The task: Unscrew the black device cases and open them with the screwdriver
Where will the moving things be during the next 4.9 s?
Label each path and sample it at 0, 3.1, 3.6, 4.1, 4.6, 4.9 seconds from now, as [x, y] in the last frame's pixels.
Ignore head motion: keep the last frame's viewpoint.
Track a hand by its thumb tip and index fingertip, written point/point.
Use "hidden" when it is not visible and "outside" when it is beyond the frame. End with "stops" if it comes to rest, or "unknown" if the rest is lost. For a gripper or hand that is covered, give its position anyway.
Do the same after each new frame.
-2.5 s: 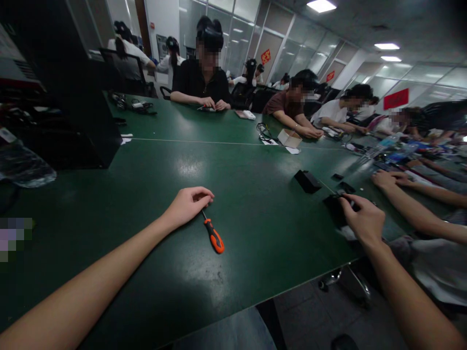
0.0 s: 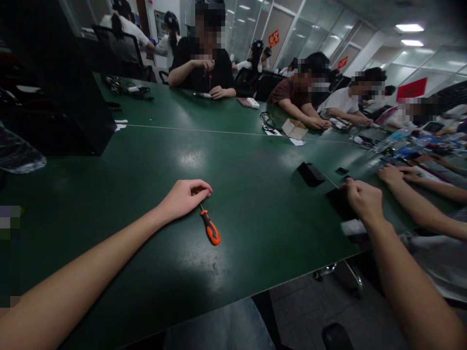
orange and black screwdriver: [209, 225] [209, 177] [211, 178] [212, 176] [237, 159] [244, 165]
black device case with green circuit board: [311, 174] [215, 208] [213, 210] stops
left hand: [210, 192]/[213, 194] [211, 196]/[209, 178] [211, 196]/[210, 179] [210, 197]/[211, 175] [214, 201]/[216, 177] [218, 205]/[221, 194]

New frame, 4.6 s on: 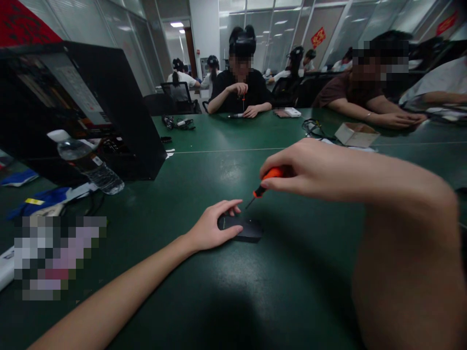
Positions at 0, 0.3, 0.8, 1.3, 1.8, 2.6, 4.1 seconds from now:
orange and black screwdriver: [263, 188] [271, 196] [264, 198] [261, 202] [259, 198] [255, 194] [242, 204]
left hand: [241, 228]/[244, 201] [246, 235]/[250, 221] [246, 237]/[250, 221] [246, 239]/[250, 220] [246, 240]/[250, 219] [246, 240]/[250, 219] [239, 229]/[245, 227]
right hand: [261, 185]/[262, 190] [268, 192]/[272, 194] [261, 196]/[262, 195] [257, 202]/[262, 205] [256, 193]/[254, 197] [254, 199]/[239, 193] [237, 207]/[238, 215]

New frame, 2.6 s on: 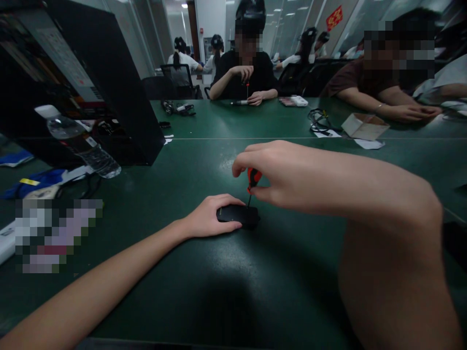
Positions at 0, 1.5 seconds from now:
orange and black screwdriver: [252, 181] [237, 189]
left hand: [241, 227]/[246, 207] [234, 216]/[240, 215]
right hand: [251, 186]/[236, 179] [233, 192]/[234, 200]

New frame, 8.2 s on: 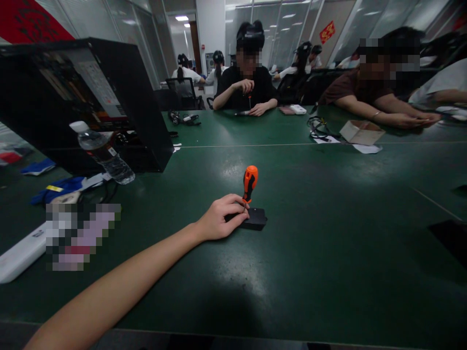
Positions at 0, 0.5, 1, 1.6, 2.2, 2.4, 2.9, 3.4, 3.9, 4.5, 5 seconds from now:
orange and black screwdriver: [249, 187] [249, 187] [249, 187] [262, 193] [306, 195] [301, 197] [290, 194] [279, 201] [283, 197] [275, 200] [268, 206]
left hand: [247, 215]/[248, 221] [247, 216]/[248, 221] [246, 215]/[248, 219] [252, 221]/[254, 215] [257, 221]/[250, 209] [256, 221]/[249, 209] [256, 222]/[250, 210] [257, 226]/[251, 209] [255, 219]/[251, 207] [255, 219]/[250, 210] [253, 231]/[250, 201]

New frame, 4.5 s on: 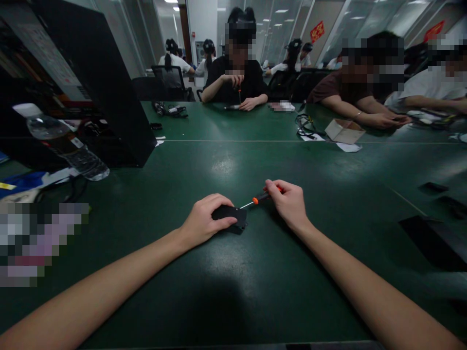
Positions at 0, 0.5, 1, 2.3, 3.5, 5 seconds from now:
orange and black screwdriver: [260, 198] [253, 205] [250, 204] [243, 204] [245, 209] hidden
flat black case cover: [230, 215] [230, 215] [227, 216] [229, 215] [206, 189] [212, 185]
left hand: [238, 219]/[234, 209] [236, 232]/[235, 200] [229, 230]/[229, 206] [231, 227]/[232, 207] [199, 176]/[211, 192] [215, 191]/[219, 189]
right hand: [265, 182]/[264, 193] [252, 209]/[253, 207] [250, 203]/[253, 208] [242, 207]/[239, 206] [246, 209]/[243, 206] [224, 232]/[221, 207]

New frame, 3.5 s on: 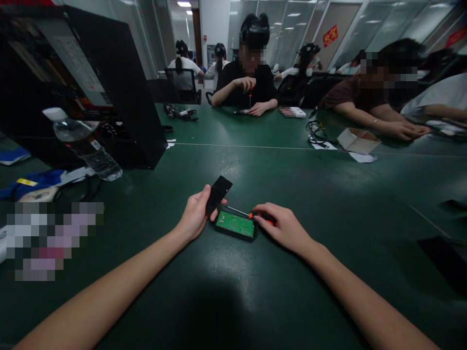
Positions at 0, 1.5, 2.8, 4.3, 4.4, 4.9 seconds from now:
orange and black screwdriver: [255, 217] hidden [260, 228] stops
black device case with green circuit board: [235, 226] [232, 225] [402, 206] [397, 208] stops
flat black case cover: [217, 195] [223, 192] [230, 196] hidden hidden hidden
left hand: [212, 183]/[222, 198] [227, 198]/[230, 196] [228, 203]/[231, 198] [238, 222]/[249, 225] [238, 223]/[249, 225] [238, 226]/[249, 232]
right hand: [256, 217]/[253, 213] [234, 239]/[231, 214] [402, 205]/[418, 207] [415, 205]/[416, 200] [410, 203]/[413, 198] [405, 202]/[410, 199]

